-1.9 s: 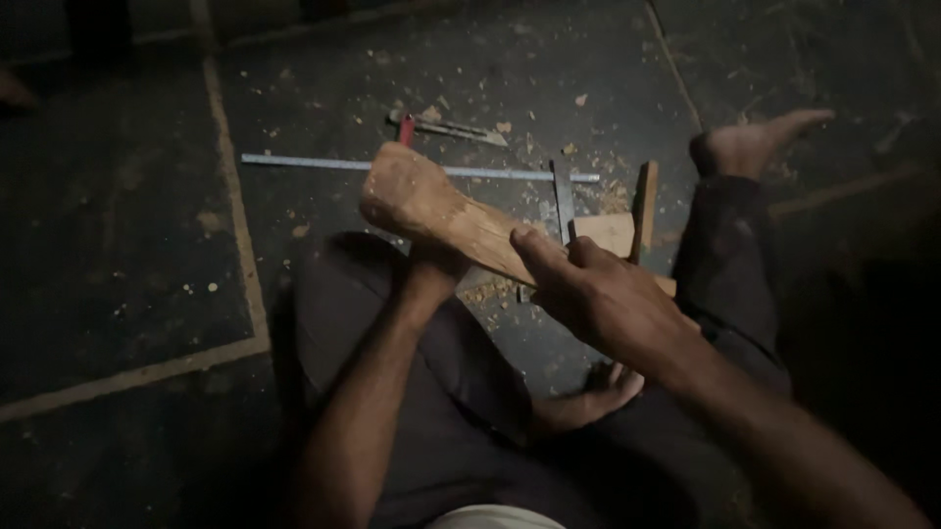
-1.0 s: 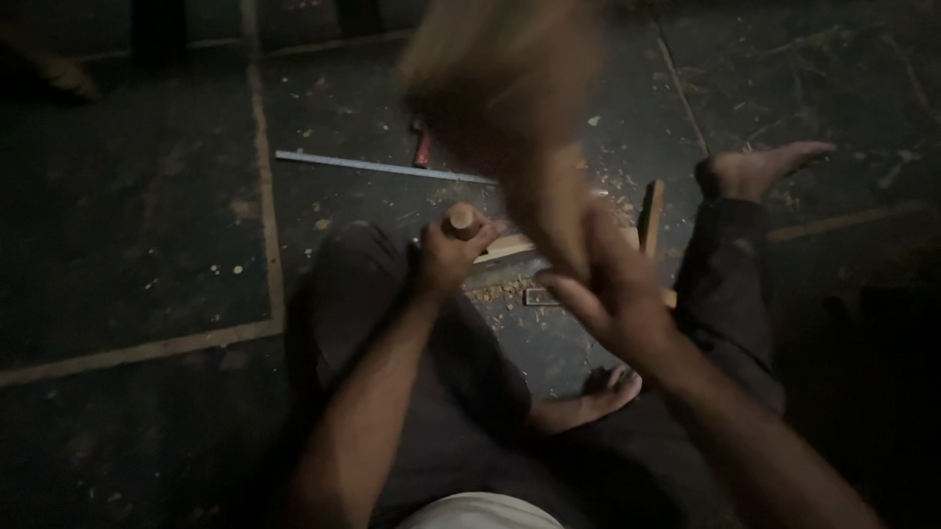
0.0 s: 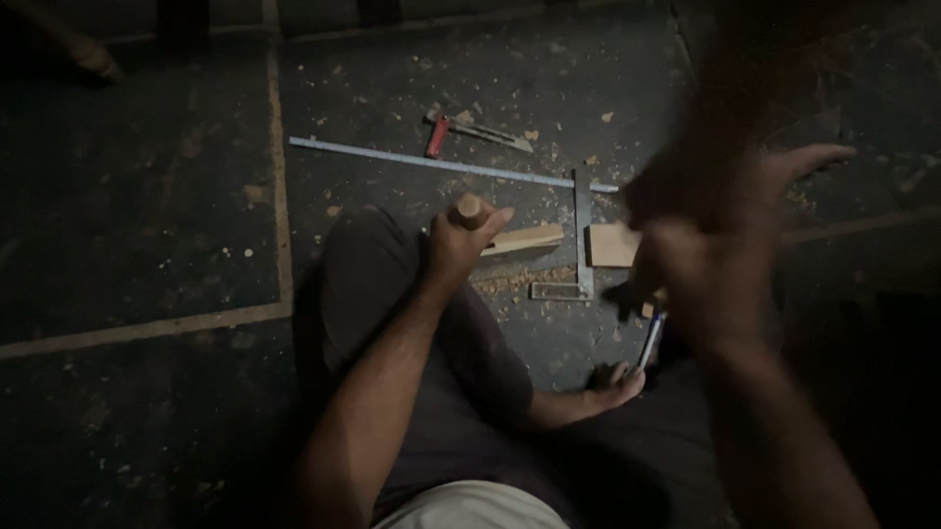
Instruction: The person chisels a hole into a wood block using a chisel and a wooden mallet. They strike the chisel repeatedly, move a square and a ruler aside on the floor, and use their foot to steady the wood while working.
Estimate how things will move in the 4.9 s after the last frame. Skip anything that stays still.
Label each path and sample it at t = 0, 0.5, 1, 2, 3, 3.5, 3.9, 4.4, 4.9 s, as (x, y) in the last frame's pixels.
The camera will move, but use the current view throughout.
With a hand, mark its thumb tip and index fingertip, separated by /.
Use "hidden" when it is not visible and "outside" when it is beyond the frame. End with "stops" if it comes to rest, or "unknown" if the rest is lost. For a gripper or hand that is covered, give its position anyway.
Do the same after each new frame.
wooden mallet: (713, 154) (550, 172) (651, 125) (557, 397) (550, 421) (550, 421) (550, 421) (550, 421) (574, 393)
wood-handled chisel with blue band: (468, 225) (478, 225) (479, 229) (509, 203) (422, 209) (429, 181) (420, 178) (456, 174) (487, 180)
tapered wood block with chiseled holes: (493, 242) (493, 242) (493, 242) (493, 242) (480, 213) (484, 231) (481, 238) (499, 242) (499, 242)
left hand: (507, 214)/(493, 221) (509, 221)/(507, 217) (507, 231)/(503, 226) (543, 213)/(525, 214) (394, 227)/(420, 228) (414, 197)/(420, 189) (430, 185)/(422, 170) (488, 161)/(469, 153) (530, 176)/(502, 171)
right hand: (639, 231)/(709, 157) (576, 247)/(593, 162) (597, 250)/(607, 223) (560, 429)/(559, 395) (535, 231)/(558, 220) (535, 235)/(561, 223) (533, 230)/(557, 217) (549, 363)/(563, 323) (584, 412)/(577, 359)

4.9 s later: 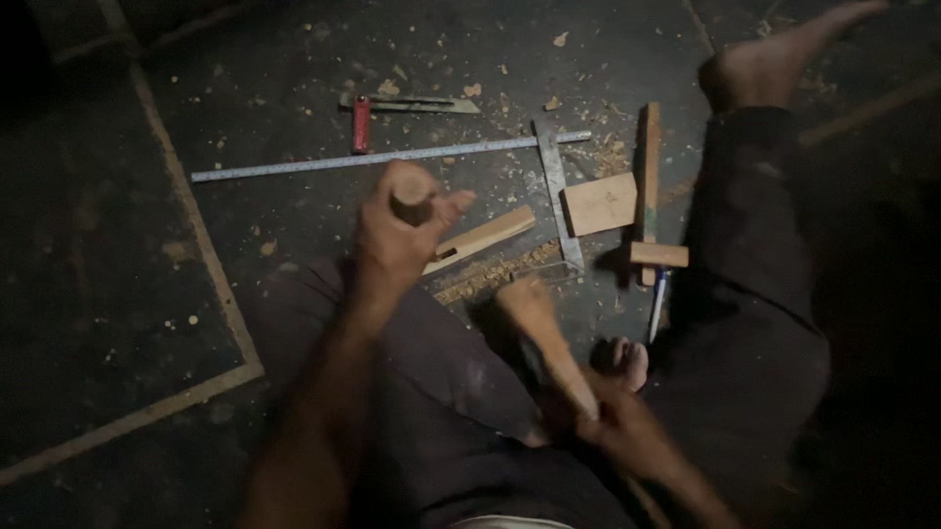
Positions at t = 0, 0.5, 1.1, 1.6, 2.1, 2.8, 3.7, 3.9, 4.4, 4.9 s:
wooden mallet: (573, 385) (536, 242) (529, 248) (562, 275) (547, 366) stops
wood-handled chisel with blue band: (416, 213) hidden hidden (443, 235) (499, 241) (517, 227) (507, 239) (458, 249) (445, 256) (426, 264)
tapered wood block with chiseled holes: (450, 251) (450, 251) (450, 251) (450, 251) (457, 257) (468, 266) (457, 265) (480, 248) (471, 248) (460, 250)
left hand: (468, 198)/(433, 197) (480, 234)/(483, 222) (465, 244)/(470, 225) (479, 234)/(460, 233) (539, 216)/(526, 234) (560, 219)/(554, 217) (532, 220)/(527, 227) (474, 228)/(472, 268) (438, 225)/(466, 266) (416, 264)/(428, 268)
right hand: (581, 426)/(567, 367) (593, 278)/(593, 272) (586, 309)/(557, 239) (589, 346)/(580, 285) (535, 247)/(542, 233) (506, 214)/(523, 234) (508, 211)/(519, 226) (505, 208)/(518, 223) (508, 211)/(521, 226) (501, 203)/(514, 221)

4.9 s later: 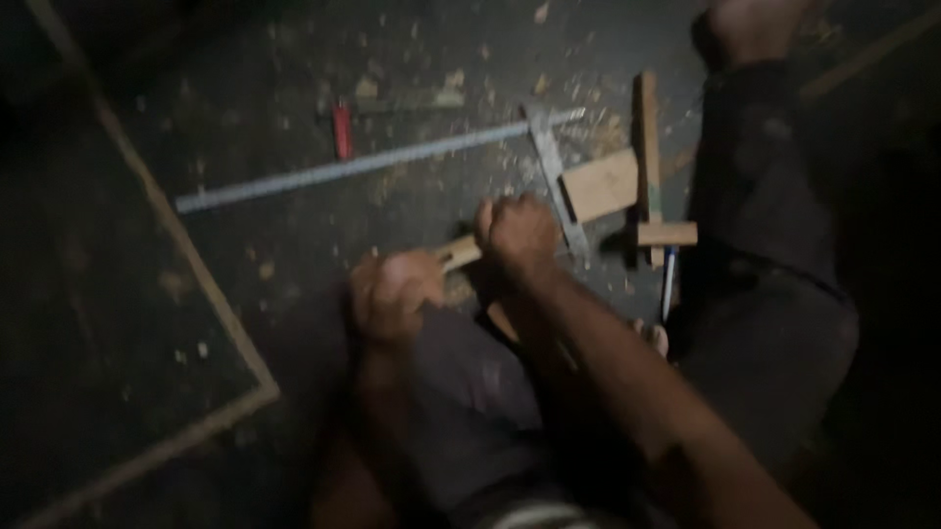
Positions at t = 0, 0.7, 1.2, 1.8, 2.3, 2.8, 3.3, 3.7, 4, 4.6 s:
wood-handled chisel with blue band: (409, 284) (405, 285) (614, 250) (594, 267) (583, 279) (608, 297) (588, 285) (565, 300) (560, 303) (452, 315)
tapered wood block with chiseled holes: (448, 256) (463, 253) (439, 195) (461, 191) (517, 242) (502, 285) (448, 327) (428, 358) (430, 383) (300, 442)
left hand: (398, 286)/(412, 287) (366, 231)/(419, 291) (453, 202)/(436, 169) (451, 227)/(479, 205) (445, 246)/(477, 239) (397, 255)/(440, 211) (360, 356)/(292, 327) (340, 397)/(284, 369) (344, 450)/(295, 415) outside/(112, 528)
right hand: (487, 204)/(503, 220) (494, 260)/(493, 214) (580, 262)/(584, 259) (604, 286)/(606, 256) (598, 281)/(603, 271) (606, 315)/(583, 322) (578, 304)/(555, 303) (559, 316)/(534, 319) (574, 305)/(531, 325) (441, 332)/(421, 336)

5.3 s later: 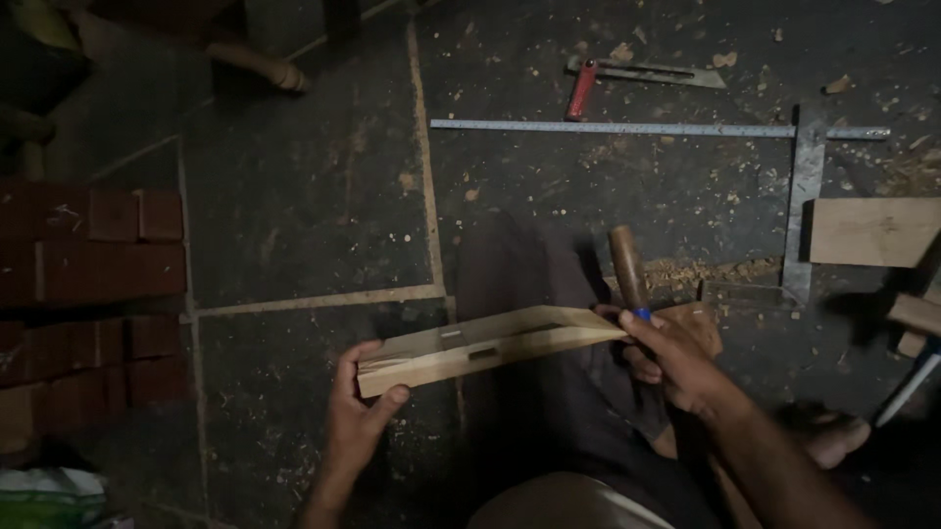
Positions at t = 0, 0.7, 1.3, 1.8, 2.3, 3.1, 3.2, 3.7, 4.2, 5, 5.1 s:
wood-handled chisel with blue band: (640, 307) (750, 355) outside outside (912, 525) outside outside outside stops
tapered wood block with chiseled holes: (482, 347) (556, 382) (741, 510) (681, 491) (672, 481) (656, 490) (657, 484) (651, 479) stops
left hand: (405, 386)/(377, 345) (468, 413)/(448, 376) (631, 496)/(605, 430) (571, 500)/(549, 433) (571, 490)/(548, 433) (553, 507)/(541, 432) (557, 500)/(546, 431) (557, 483)/(537, 425) (546, 493)/(535, 423) (549, 485)/(535, 423) (552, 485)/(538, 422)
right hand: (626, 315)/(600, 315) (712, 375)/(704, 362) outside outside outside/(848, 523) outside outside outside outside outside outside

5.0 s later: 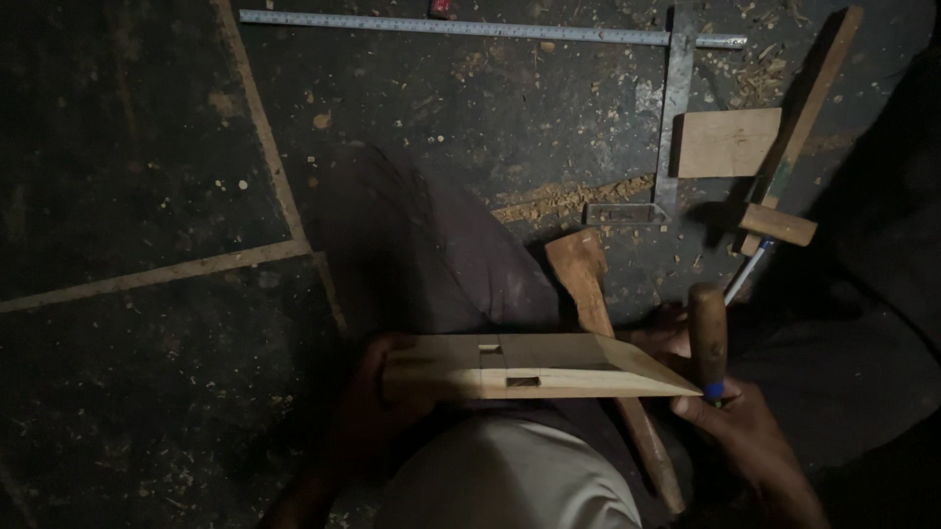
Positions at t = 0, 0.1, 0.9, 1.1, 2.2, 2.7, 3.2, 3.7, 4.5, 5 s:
wood-handled chisel with blue band: (713, 384) (712, 384) (712, 379) (713, 379) (713, 371) (763, 342) (742, 308) (749, 306) (719, 108) (763, 196)
tapered wood block with chiseled holes: (526, 367) (526, 368) (524, 365) (526, 366) (530, 358) (551, 327) (581, 341) (569, 263) (550, 76) (541, 68)
left hand: (430, 401)/(410, 342) (432, 401)/(412, 340) (432, 395)/(413, 341) (430, 399)/(411, 341) (434, 392)/(414, 336) (405, 327)/(409, 295) (484, 433)/(487, 325) (414, 252)/(401, 201) (423, 8)/(427, 58) (491, 89)/(524, 18)
right hand: (676, 401)/(674, 387) (676, 401)/(674, 387) (674, 397)/(675, 383) (675, 399)/(675, 381) (679, 382)/(682, 359) (710, 341)/(704, 341) (706, 316)/(699, 326) (705, 313)/(702, 314) (684, 106)/(675, 108) (731, 199)/(721, 189)

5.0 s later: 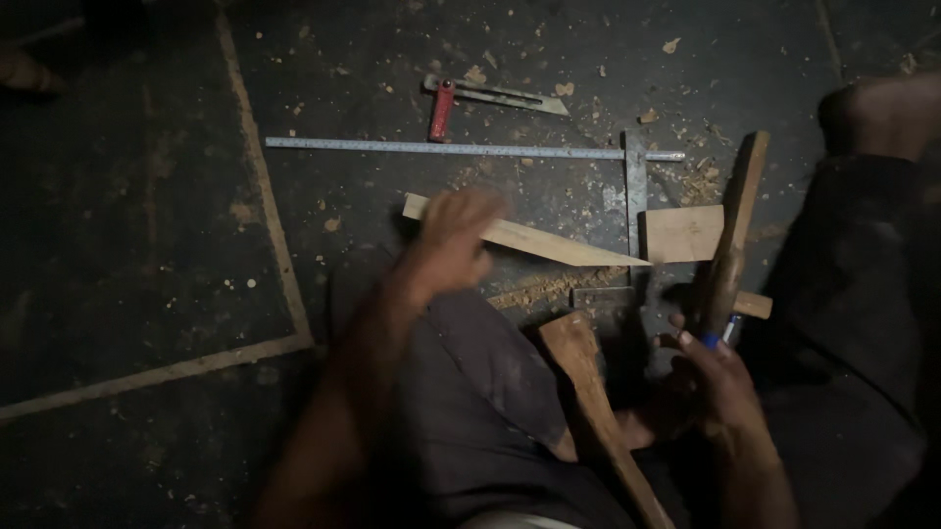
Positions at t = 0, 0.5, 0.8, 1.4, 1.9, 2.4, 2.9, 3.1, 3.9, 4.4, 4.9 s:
wood-handled chisel with blue band: (713, 334) (708, 325) (709, 323) (701, 319) (696, 320) (695, 319) (700, 315) (706, 314) (681, 319) (670, 311) (653, 289)
tapered wood block with chiseled holes: (518, 238) (528, 193) (533, 184) (530, 179) (529, 176) (530, 172) (527, 190) (531, 193) (547, 204) (563, 187) (604, 214)
left hand: (478, 253)/(502, 205) (512, 216)/(510, 174) (488, 208)/(512, 158) (491, 201)/(504, 144) (495, 193)/(501, 143) (492, 186)/(503, 150) (495, 208)/(500, 175) (496, 218)/(502, 194) (522, 256)/(520, 246) (538, 219)/(531, 212) (662, 250)/(626, 227)
right hand: (687, 338)/(678, 326) (682, 330)/(672, 314) (683, 327)/(672, 312) (675, 324)/(665, 312) (675, 324)/(663, 312) (675, 324)/(661, 311) (680, 322)/(668, 322) (686, 320)/(674, 322) (677, 346)/(667, 314) (671, 348)/(667, 309) (646, 333)/(673, 278)

